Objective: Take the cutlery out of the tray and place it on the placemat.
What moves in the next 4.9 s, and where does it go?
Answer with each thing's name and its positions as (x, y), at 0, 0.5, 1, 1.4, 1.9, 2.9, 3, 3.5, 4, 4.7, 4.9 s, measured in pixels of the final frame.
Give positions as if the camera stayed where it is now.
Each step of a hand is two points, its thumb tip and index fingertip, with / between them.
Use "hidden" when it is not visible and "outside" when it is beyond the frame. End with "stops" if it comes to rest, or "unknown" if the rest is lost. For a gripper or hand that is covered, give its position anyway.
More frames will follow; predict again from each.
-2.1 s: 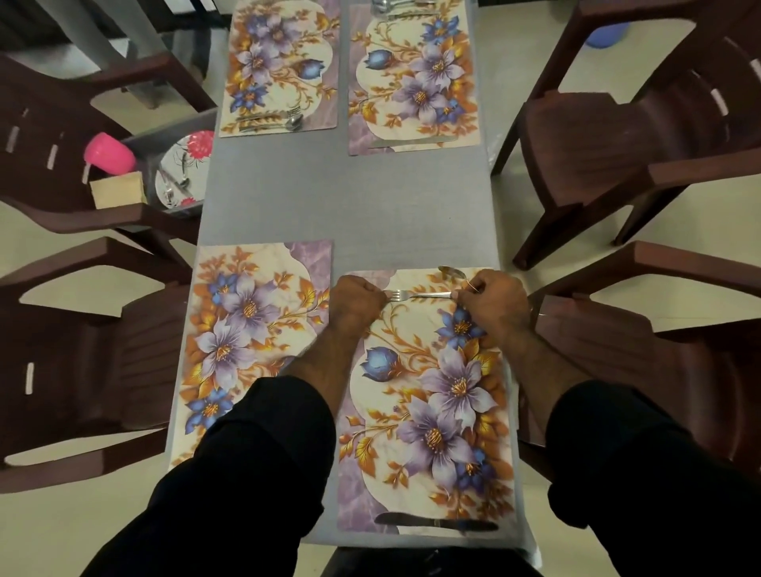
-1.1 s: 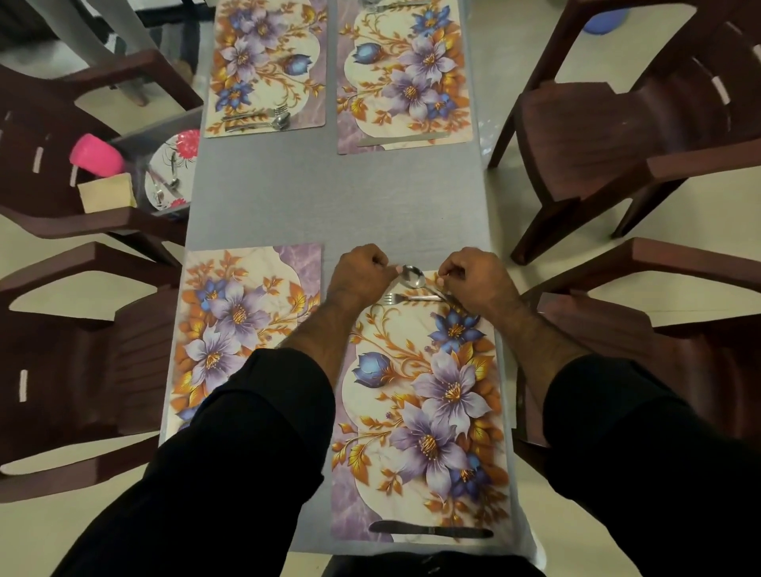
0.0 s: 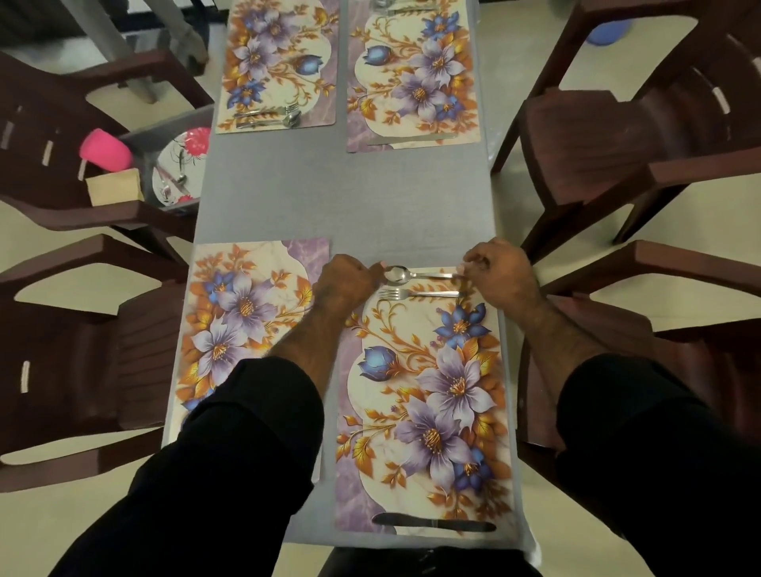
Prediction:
left hand: (383, 259)/(370, 286) (292, 361)/(284, 377) outside outside outside outside outside outside outside outside outside
right hand: (463, 263)/(468, 260) (384, 337)/(387, 338) (91, 576)/outside outside outside outside outside outside outside outside outside

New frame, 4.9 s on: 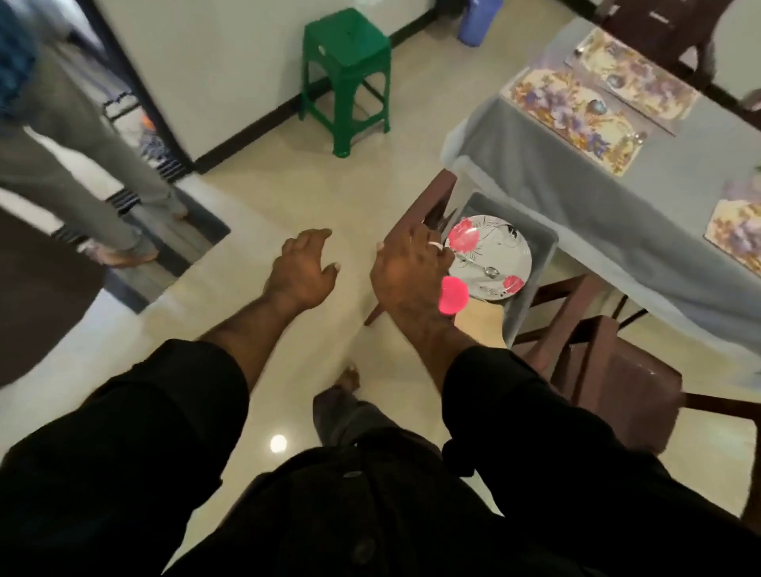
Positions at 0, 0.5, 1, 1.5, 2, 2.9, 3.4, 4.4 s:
steel spoon: (480, 267) (480, 267) (480, 267) (480, 267) (482, 268) (482, 236) (481, 231) (550, 295)
steel fork: hidden hidden hidden (482, 286) (482, 286) (484, 274) (473, 269) (535, 344)
steel table knife: hidden hidden hidden (477, 285) (477, 285) (477, 285) (463, 270) (544, 354)
left hand: (334, 267)/(323, 235) (434, 188)/(442, 169) (464, 197)/(482, 194) (473, 194)/(469, 196) (473, 255)/(474, 252) (487, 232)/(485, 225) (482, 225)/(483, 216) (547, 270)/(551, 280)
right hand: (388, 249)/(405, 241) (473, 227)/(488, 231) (459, 251)/(475, 260) (480, 232)/(477, 243) (468, 258)/(473, 264) (472, 270)/(483, 278) (464, 265)/(461, 268) (536, 330)/(523, 319)

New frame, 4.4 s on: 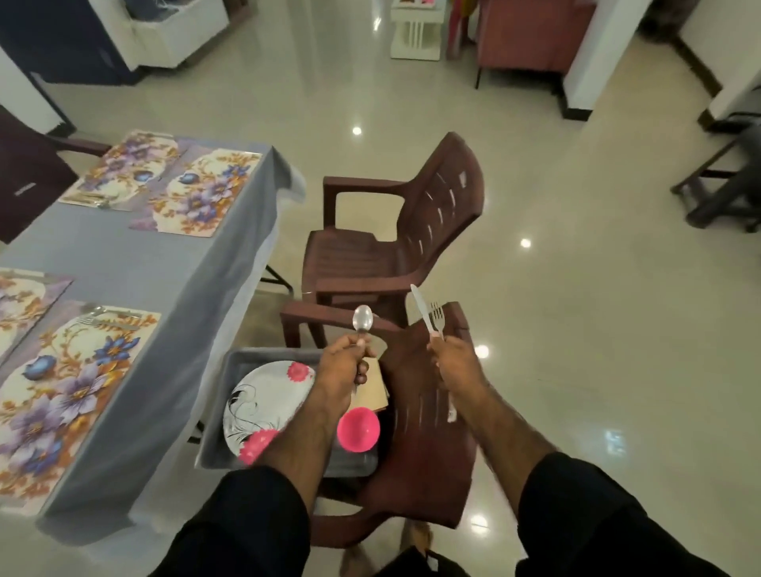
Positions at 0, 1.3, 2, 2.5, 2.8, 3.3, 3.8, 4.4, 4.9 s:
steel spoon: (360, 338) (547, 214) (506, 127) (439, 97) (404, 77) (321, 63) (248, 88) (199, 119) (209, 158)
steel fork: (441, 335) (606, 221) (559, 116) (471, 81) (425, 64) (331, 48) (250, 58) (174, 105) (150, 151)
steel table knife: (429, 326) (596, 224) (554, 122) (469, 87) (424, 71) (331, 60) (257, 90) (213, 124) (184, 160)
left hand: (360, 348)/(370, 343) (552, 210)/(554, 211) (510, 122)/(512, 123) (441, 91)/(443, 93) (407, 74)/(408, 74) (325, 55)/(325, 57) (245, 82)/(251, 80) (200, 113)/(205, 112) (209, 160)/(208, 153)
right hand: (434, 339)/(426, 352) (601, 221)/(596, 222) (549, 104)/(554, 117) (474, 82)/(468, 85) (427, 64)/(424, 68) (332, 51)/(333, 55) (254, 64)/(256, 68) (187, 112)/(191, 110) (160, 153)/(160, 156)

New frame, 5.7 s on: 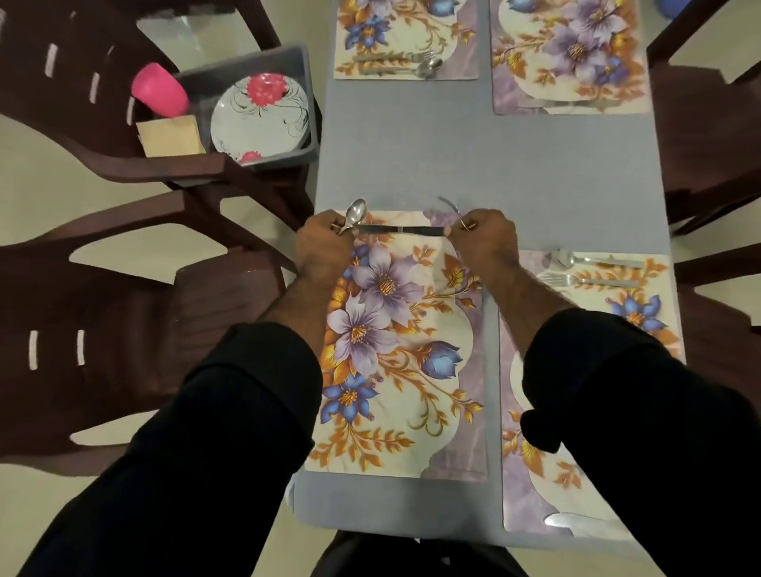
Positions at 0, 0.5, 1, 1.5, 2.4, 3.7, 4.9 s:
steel spoon: (346, 226) (339, 216) (343, 244) (414, 378) (405, 465) stops
steel fork: (459, 219) (467, 207) (490, 222) (461, 356) (441, 439) (399, 434) (421, 496)
left hand: (349, 228)/(344, 229) (349, 219)/(325, 217) (332, 257)/(333, 252) (408, 382)/(410, 375) (386, 465)/(388, 453) (367, 432)/(366, 428) (413, 468)/(396, 474)
right hand: (451, 225)/(456, 230) (446, 212)/(466, 224) (469, 233)/(480, 259) (452, 381)/(462, 392) (446, 476)/(454, 469) (434, 437)/(433, 431) (472, 445)/(483, 457)

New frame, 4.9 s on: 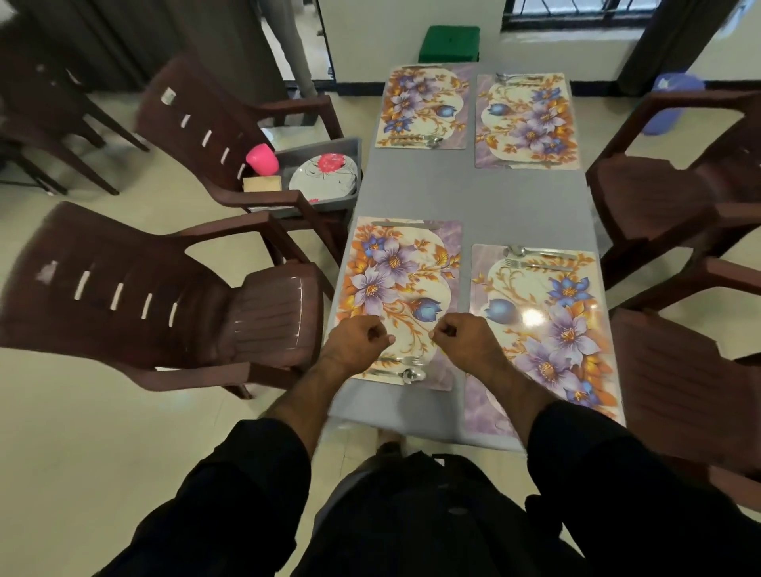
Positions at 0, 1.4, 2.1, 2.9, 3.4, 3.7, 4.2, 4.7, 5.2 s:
left hand: (393, 339)/(382, 344) outside outside outside outside (22, 155)/(33, 150) (106, 99)/(115, 96) (184, 51)/(196, 47) (246, 43)/(261, 41)
right hand: (434, 335)/(441, 342) outside outside outside (14, 195)/(27, 191) (45, 159)/(60, 159) (120, 103)/(134, 104) (186, 52)/(197, 51) (239, 57)/(249, 61)

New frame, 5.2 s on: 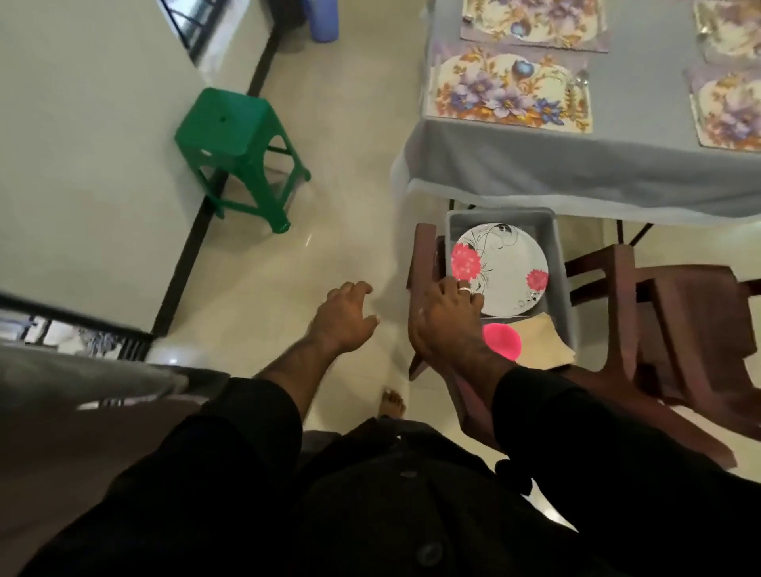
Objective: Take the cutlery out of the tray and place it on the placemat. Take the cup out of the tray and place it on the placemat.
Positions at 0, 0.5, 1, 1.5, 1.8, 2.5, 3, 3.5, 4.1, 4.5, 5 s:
pink plastic cup: (501, 341) (501, 341) (501, 341) (501, 341) (500, 340) (480, 260) stops
stack of beige paper napkins: (542, 341) (542, 341) (542, 341) (542, 341) (542, 341) (542, 341) (542, 341) (542, 337) (556, 292) (525, 255) (531, 250)
left hand: (377, 315)/(366, 289) (420, 242)/(430, 219) (452, 239)/(469, 228) (478, 286)/(487, 282) (499, 328)/(502, 322) (478, 246)/(489, 253) (531, 251)/(525, 244) (541, 329)/(546, 317) (559, 279)/(566, 286) (520, 244)/(525, 235) (546, 297)/(561, 293)
right hand: (428, 318)/(436, 300) (465, 286)/(477, 282) (467, 296)/(484, 299) (496, 333)/(516, 347) (495, 349)/(512, 364) (490, 272)/(496, 274) (519, 302)/(527, 315) (538, 347)/(562, 363) (546, 304)/(562, 317) (521, 271)/(525, 281) (539, 343)/(560, 350)

